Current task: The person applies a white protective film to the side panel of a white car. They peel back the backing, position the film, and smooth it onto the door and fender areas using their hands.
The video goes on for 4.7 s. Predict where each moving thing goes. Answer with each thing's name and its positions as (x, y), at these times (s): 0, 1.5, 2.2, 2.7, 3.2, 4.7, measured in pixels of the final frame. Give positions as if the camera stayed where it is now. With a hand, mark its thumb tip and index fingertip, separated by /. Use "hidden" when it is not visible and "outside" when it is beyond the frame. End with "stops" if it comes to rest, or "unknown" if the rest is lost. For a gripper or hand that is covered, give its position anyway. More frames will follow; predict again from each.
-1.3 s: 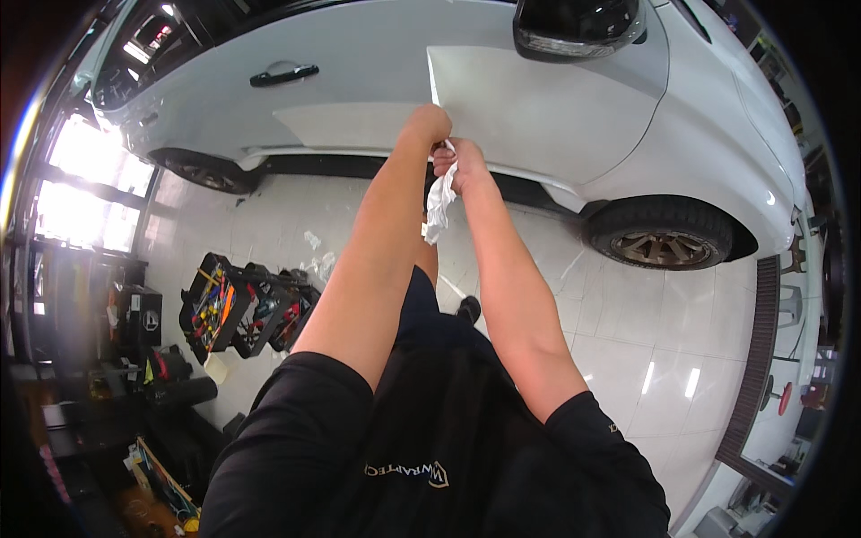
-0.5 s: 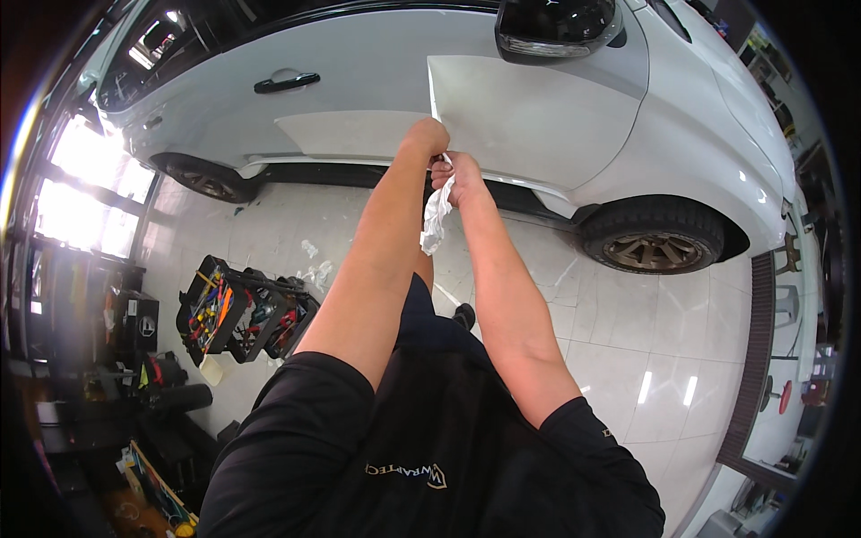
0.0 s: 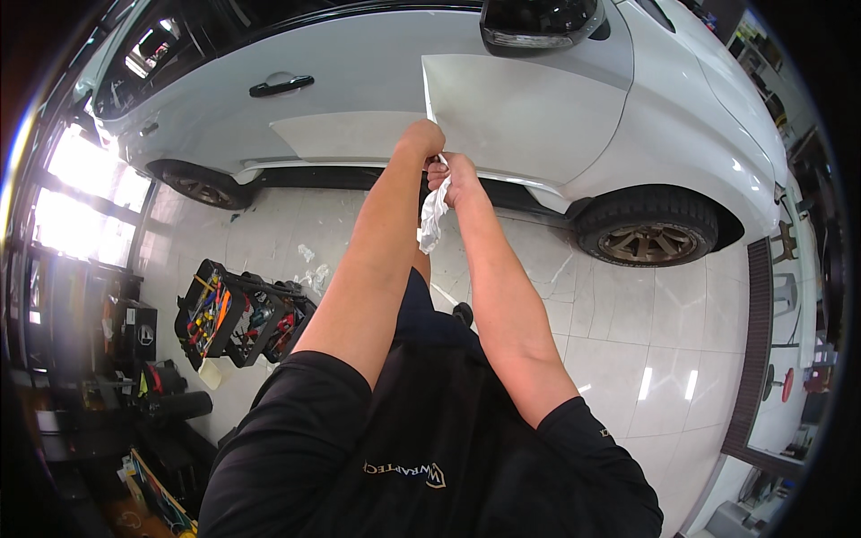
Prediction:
white vinyl film sheet: (440, 157) (446, 170) (454, 178) (456, 184) (459, 189) (469, 134)
left hand: (433, 142)/(431, 148) (437, 157)/(439, 167) (444, 163)/(448, 174) (447, 168)/(449, 178) (451, 174)/(453, 186) (459, 118)/(471, 116)
right hand: (436, 154)/(433, 159) (442, 170)/(444, 175) (447, 178)/(451, 183) (450, 183)/(454, 190) (454, 189)/(459, 196) (466, 99)/(480, 98)

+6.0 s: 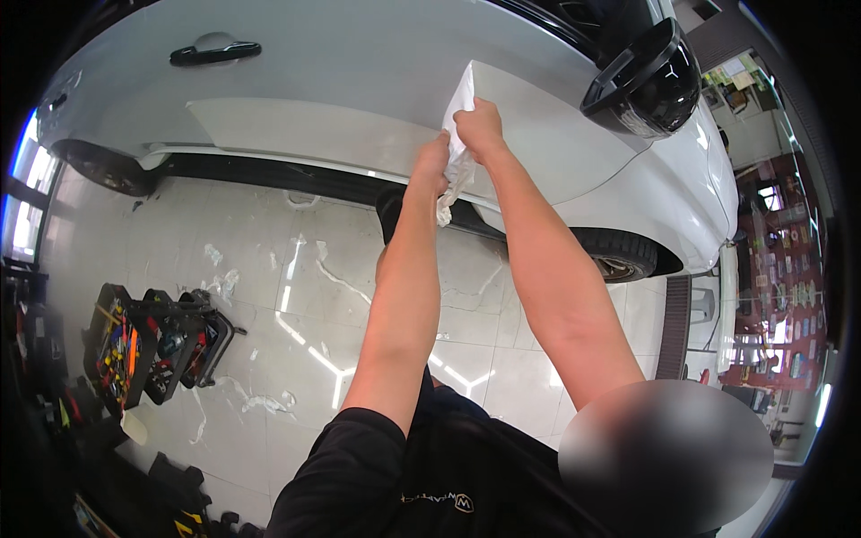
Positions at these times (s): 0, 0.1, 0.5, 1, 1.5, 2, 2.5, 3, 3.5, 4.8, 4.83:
white vinyl film sheet: (459, 132) (464, 133) (465, 136) (480, 147) (487, 162) (502, 188) (518, 202) (538, 232) (538, 214) stops
left hand: (444, 129)/(459, 139) (452, 132)/(466, 142) (455, 144)/(467, 151) (469, 158)/(481, 168) (474, 177)/(484, 187) (490, 218)/(492, 222) (501, 227)/(505, 237) (515, 253)/(514, 259) (500, 223)/(510, 236) (515, 151)/(505, 149) (518, 150)/(507, 149)
right hand: (459, 115)/(463, 110) (468, 119)/(472, 112) (472, 131)/(476, 119) (492, 151)/(494, 136) (495, 170)/(497, 157) (506, 198)/(508, 185) (521, 224)/(523, 206) (542, 264)/(540, 246) (535, 245)/(525, 240) (551, 244)/(544, 238) (554, 244)/(547, 238)

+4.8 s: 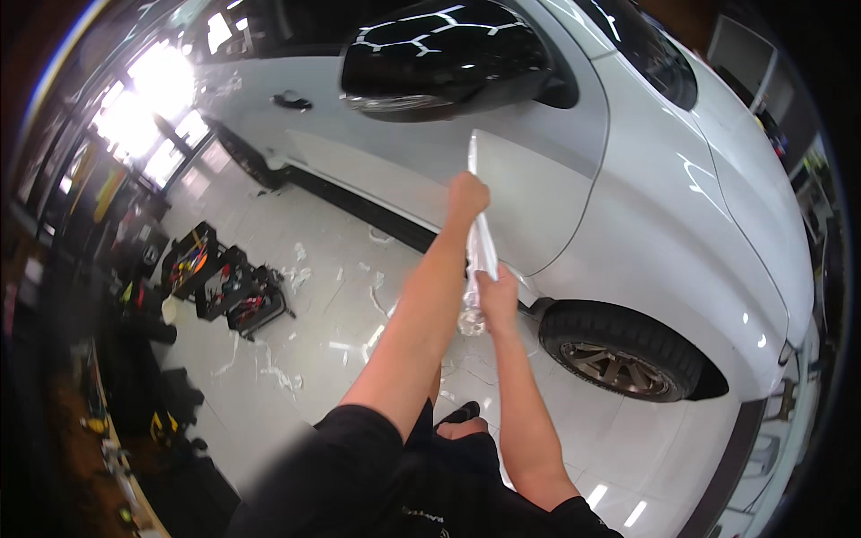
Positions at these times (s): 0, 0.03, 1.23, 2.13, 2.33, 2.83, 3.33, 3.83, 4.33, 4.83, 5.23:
white vinyl film sheet: (480, 239) (484, 241) (487, 220) stops
left hand: (476, 186)/(471, 186) (479, 185)/(474, 186) (325, 82)/(316, 95) (331, 88)/(317, 98) (340, 89)/(327, 100) (319, 98)/(307, 102) (366, 89)/(346, 96) (346, 78)/(323, 83) (330, 76)/(312, 84) (335, 83)/(324, 96) (377, 84)/(353, 95)

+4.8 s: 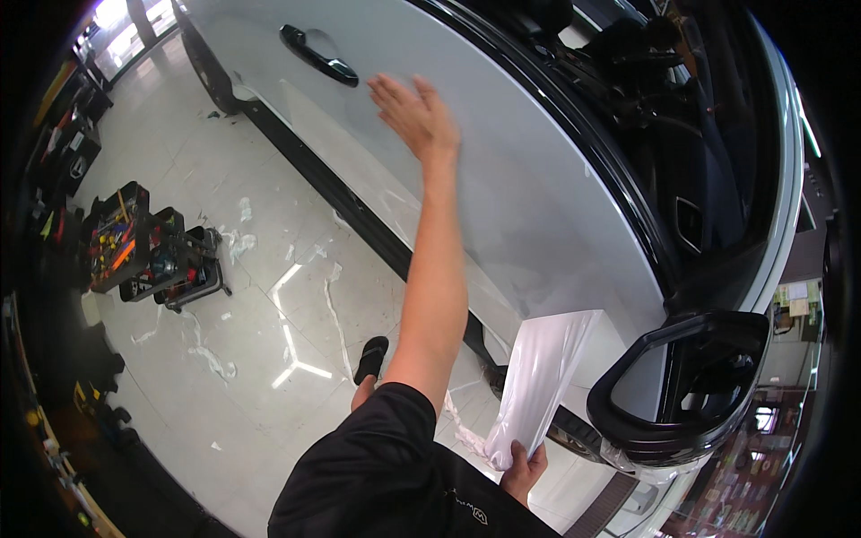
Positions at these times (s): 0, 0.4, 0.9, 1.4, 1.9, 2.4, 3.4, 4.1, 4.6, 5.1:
white vinyl film sheet: (541, 378) (542, 379) (540, 381) (549, 365) (536, 371) (526, 374) (510, 371) (523, 361) (512, 365) (511, 379)
left hand: (421, 78)/(376, 78) (502, 136)/(440, 117) (516, 296)/(512, 265) (532, 352)/(542, 356) (527, 343)/(522, 345) (520, 345)/(515, 354) (493, 351)/(478, 353) (543, 294)/(529, 290) (521, 293)/(517, 279) (522, 310)/(517, 298)
right hand: (519, 443)/(522, 431) (520, 439)/(524, 425) (523, 436)/(530, 418) (539, 415)/(542, 397) (519, 416)/(526, 399) (501, 410)/(511, 395) (512, 408)/(512, 397) (507, 423)/(506, 419) (500, 436)/(501, 431) (492, 448)/(493, 445)

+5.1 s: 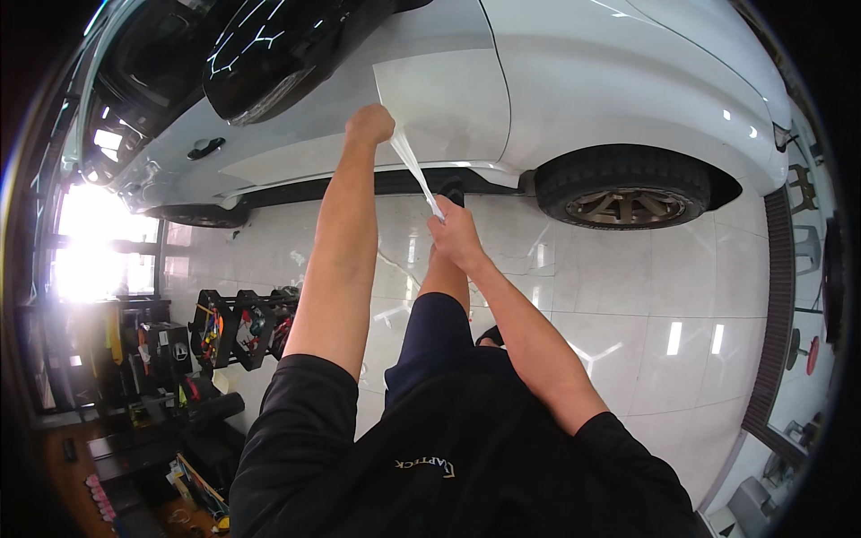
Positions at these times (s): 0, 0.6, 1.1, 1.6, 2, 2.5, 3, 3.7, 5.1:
white vinyl film sheet: (410, 161) (417, 167) (427, 172) (432, 180) (438, 185) (448, 191) (456, 202) (468, 214) (475, 235)
left hand: (382, 122)/(380, 121) (390, 130)/(389, 129) (398, 133)/(397, 132) (403, 137)/(402, 135) (408, 141)/(408, 137) (415, 146)/(415, 140) (422, 151)/(421, 144) (434, 159)/(433, 151) (438, 175)/(435, 164)
right hand: (434, 217)/(438, 215) (446, 233)/(452, 234) (456, 243)/(463, 245) (464, 254)/(469, 255) (472, 263)/(478, 262) (484, 274)/(489, 274) (492, 286)/(497, 286) (503, 301)/(509, 300) (516, 332)/(522, 331)

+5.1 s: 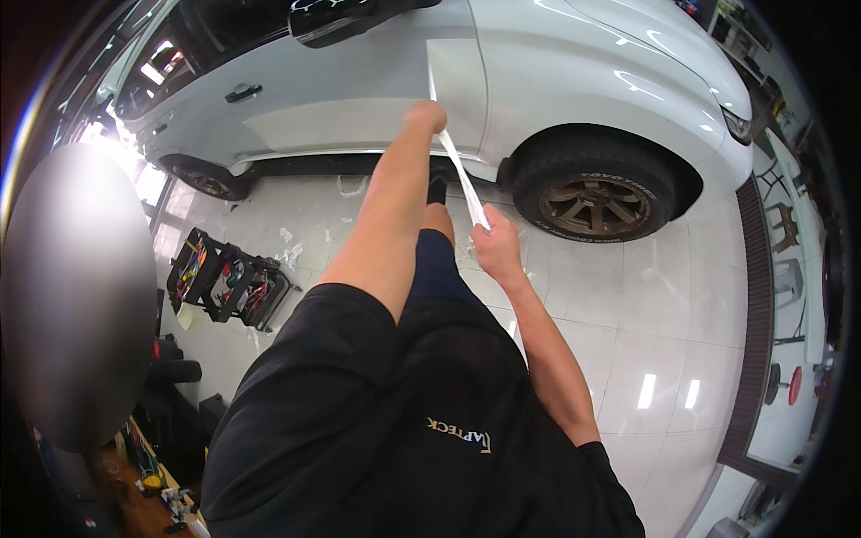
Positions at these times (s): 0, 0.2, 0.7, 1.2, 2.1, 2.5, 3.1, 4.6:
white vinyl film sheet: (455, 159) (461, 160) (459, 162) (465, 167) (447, 132) (455, 117) (459, 106) (470, 101)
left hand: (434, 125)/(433, 120) (439, 125)/(438, 121) (432, 134)/(433, 132) (437, 137)/(438, 136) (450, 100)/(458, 106) (453, 98)/(467, 105) (450, 99)/(460, 117) (463, 105)/(464, 123)
right hand: (480, 224)/(486, 226) (485, 228)/(490, 233) (487, 242)/(492, 247) (490, 250)/(492, 255) (432, 212)/(439, 203) (444, 58)/(462, 59) (452, 69)/(454, 73) (476, 86)/(479, 86)

